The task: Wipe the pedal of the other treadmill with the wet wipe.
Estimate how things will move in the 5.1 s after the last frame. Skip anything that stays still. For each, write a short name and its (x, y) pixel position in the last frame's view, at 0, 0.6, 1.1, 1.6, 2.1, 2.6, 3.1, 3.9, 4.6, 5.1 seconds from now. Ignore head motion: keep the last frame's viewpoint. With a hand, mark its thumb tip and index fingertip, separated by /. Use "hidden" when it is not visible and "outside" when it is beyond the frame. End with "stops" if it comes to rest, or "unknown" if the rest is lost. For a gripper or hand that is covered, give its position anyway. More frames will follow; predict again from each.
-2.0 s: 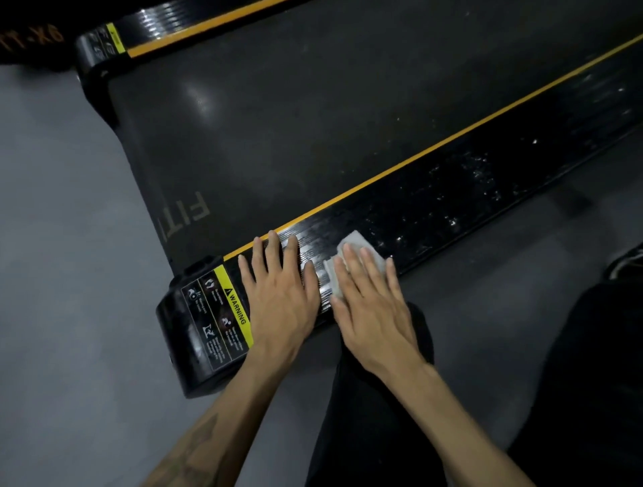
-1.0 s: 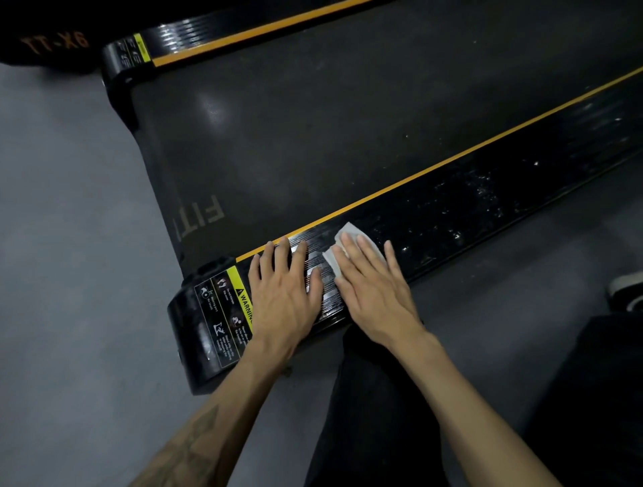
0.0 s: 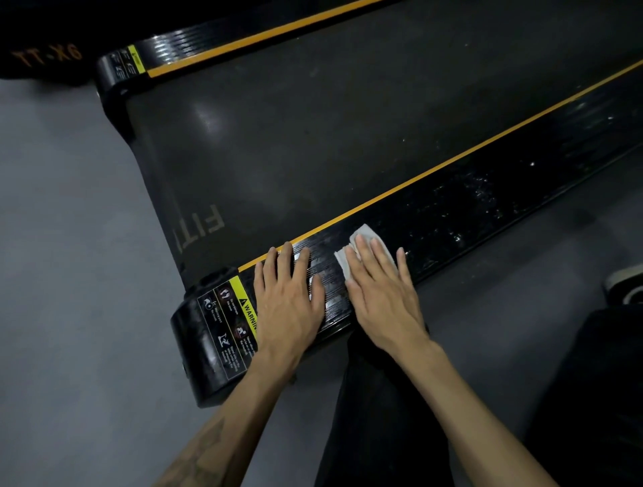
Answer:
white wet wipe: (365, 252) (341, 249) (335, 238) (342, 234) (354, 230) (351, 239) (355, 239) (358, 241) (377, 249) (372, 256)
left hand: (314, 274)/(300, 251) (309, 274)/(300, 252) (309, 275)/(300, 251) (309, 277)/(300, 255) (318, 277)/(308, 253) (324, 275)/(315, 257) (331, 271)/(323, 247) (333, 271)/(323, 248) (334, 271)/(324, 245) (340, 273)/(330, 244)
right hand: (353, 278)/(353, 247) (331, 277)/(328, 249) (329, 262)/(325, 233) (335, 254)/(329, 226) (342, 252)/(344, 225) (342, 265)/(339, 239) (345, 267)/(339, 240) (347, 269)/(346, 241) (366, 274)/(367, 244) (357, 282)/(357, 250)

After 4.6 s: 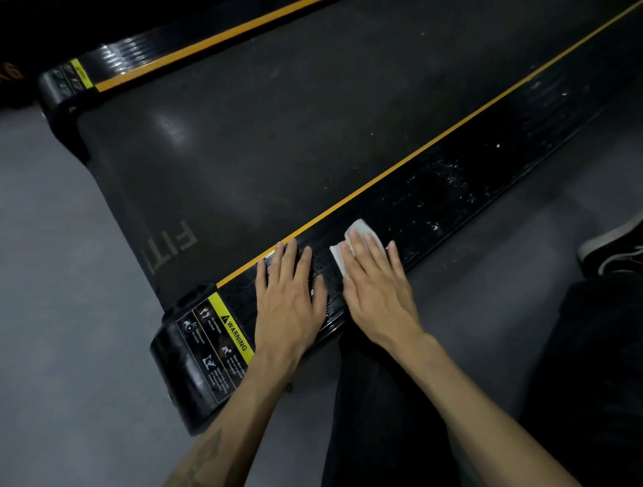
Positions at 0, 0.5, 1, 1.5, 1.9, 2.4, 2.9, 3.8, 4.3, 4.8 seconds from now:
white wet wipe: (358, 247) (353, 255) (354, 252) (364, 254) (369, 256) (380, 264) (377, 273) (383, 256) (392, 250) (399, 251)
left hand: (316, 275)/(303, 249) (323, 277)/(309, 248) (323, 277)/(309, 248) (326, 280)/(314, 250) (326, 280)/(314, 250) (326, 280)/(314, 250) (325, 276)/(313, 252) (348, 258)/(332, 230) (353, 259)/(334, 228) (354, 257)/(333, 234)
right hand: (349, 274)/(347, 243) (341, 284)/(337, 251) (344, 278)/(341, 248) (358, 281)/(355, 247) (362, 281)/(360, 248) (373, 288)/(372, 254) (364, 302)/(364, 265) (377, 279)/(374, 247) (385, 273)/(386, 240) (386, 276)/(390, 242)

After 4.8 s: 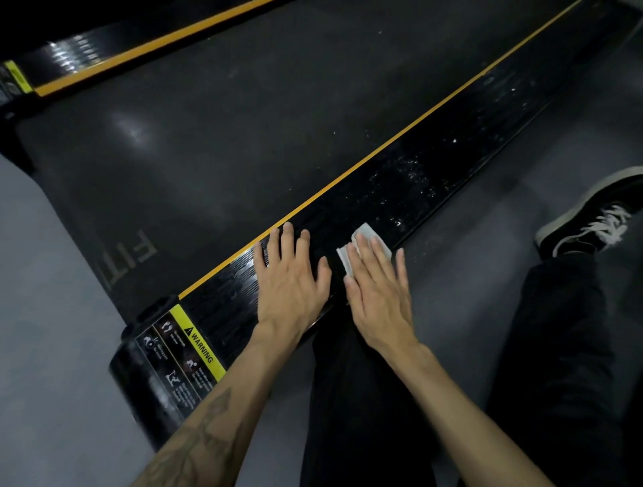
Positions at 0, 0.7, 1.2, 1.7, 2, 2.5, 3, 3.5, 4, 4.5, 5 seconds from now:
white wet wipe: (364, 249) (359, 242) (361, 247) (360, 245) (365, 244) (354, 239) (352, 226) (357, 226) (352, 224) (337, 222) (327, 212)
right hand: (352, 274)/(355, 240) (350, 264)/(352, 234) (347, 279)/(347, 244) (344, 273)/(348, 237) (347, 270)/(354, 236) (342, 265)/(343, 232) (346, 247)/(341, 218) (348, 249)/(344, 220) (344, 246)/(338, 219) (331, 248)/(322, 222) (322, 234)/(309, 209)

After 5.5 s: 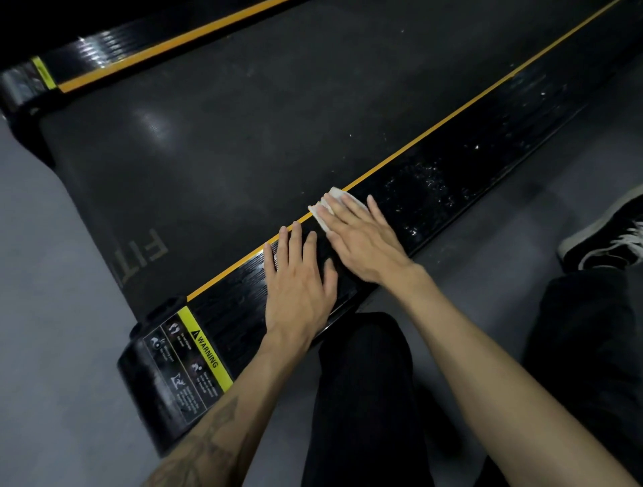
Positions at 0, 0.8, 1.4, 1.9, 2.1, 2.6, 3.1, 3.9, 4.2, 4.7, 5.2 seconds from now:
white wet wipe: (337, 210) (339, 208) (359, 214) (358, 223) (360, 214) (374, 220) (370, 230) (377, 232) (377, 225) (388, 241) (386, 241)
left hand: (326, 259)/(308, 234) (330, 258)/(313, 230) (332, 260)/(315, 231) (331, 260)/(318, 231) (330, 259)/(318, 231) (332, 259)/(319, 232) (332, 258)/(320, 230) (335, 258)/(322, 231) (337, 260)/(324, 231) (341, 262)/(330, 232) (339, 260)/(331, 234)
right hand: (332, 228)/(320, 203) (334, 229)/(323, 204) (347, 231)/(345, 204) (347, 245)/(343, 218) (351, 233)/(348, 205) (363, 241)/(362, 213) (355, 251)/(357, 224) (360, 252)/(365, 222) (368, 243)/(368, 214) (373, 262)/(378, 229) (370, 261)/(373, 229)

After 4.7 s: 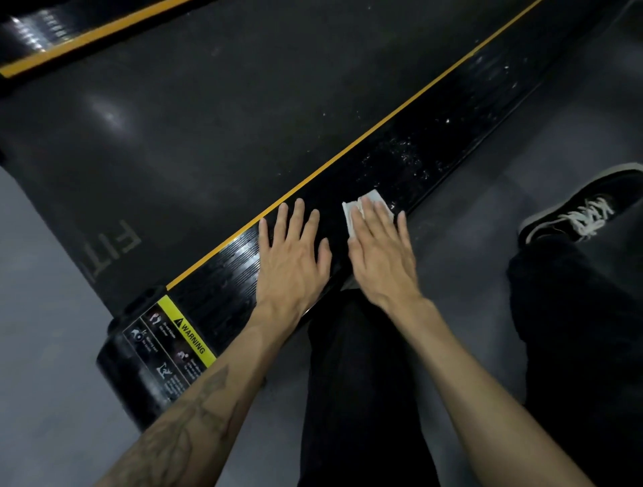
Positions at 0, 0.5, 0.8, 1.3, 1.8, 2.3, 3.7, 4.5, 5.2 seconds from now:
white wet wipe: (368, 215) (366, 216) (375, 210) (368, 211) (376, 206) (385, 216) (387, 191) (375, 180) (370, 185)
left hand: (323, 239)/(310, 210) (321, 238)/(311, 213) (327, 230)/(314, 219) (333, 223)/(317, 197) (334, 218)/(317, 196) (338, 218)/(316, 195) (340, 210)/(317, 190) stops
right hand: (355, 236)/(357, 205) (352, 236)/(353, 205) (365, 231)/(362, 201) (362, 234)/(355, 205) (371, 229)/(364, 199) (375, 244)/(372, 209) (384, 214)/(370, 185) (378, 202)/(358, 180) (363, 208)/(354, 182)

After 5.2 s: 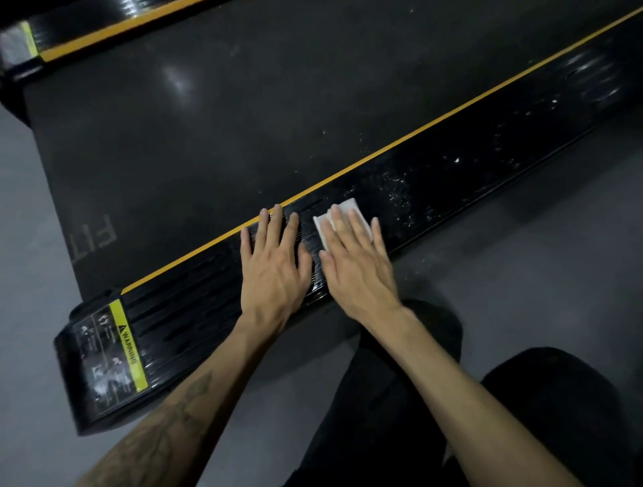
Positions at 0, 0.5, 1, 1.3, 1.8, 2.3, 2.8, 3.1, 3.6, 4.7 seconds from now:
white wet wipe: (343, 224) (338, 214) (331, 213) (339, 213) (324, 198) (325, 188) (346, 188) (344, 189) (361, 198) (375, 207)
left hand: (301, 244)/(289, 216) (301, 241)/(289, 214) (300, 241)/(288, 216) (301, 241)/(288, 215) (301, 240)/(290, 214) (301, 239)/(289, 213) (307, 236)/(291, 210) (310, 234)/(293, 206) (315, 233)/(300, 205) (333, 233)/(314, 209)
right hand: (327, 249)/(328, 217) (321, 242)/(323, 213) (323, 240)/(315, 210) (329, 243)/(321, 212) (325, 220)/(309, 194) (323, 205)/(312, 179) (338, 211)/(332, 181) (342, 209)/(331, 180) (348, 226)/(345, 192) (369, 231)/(363, 199)

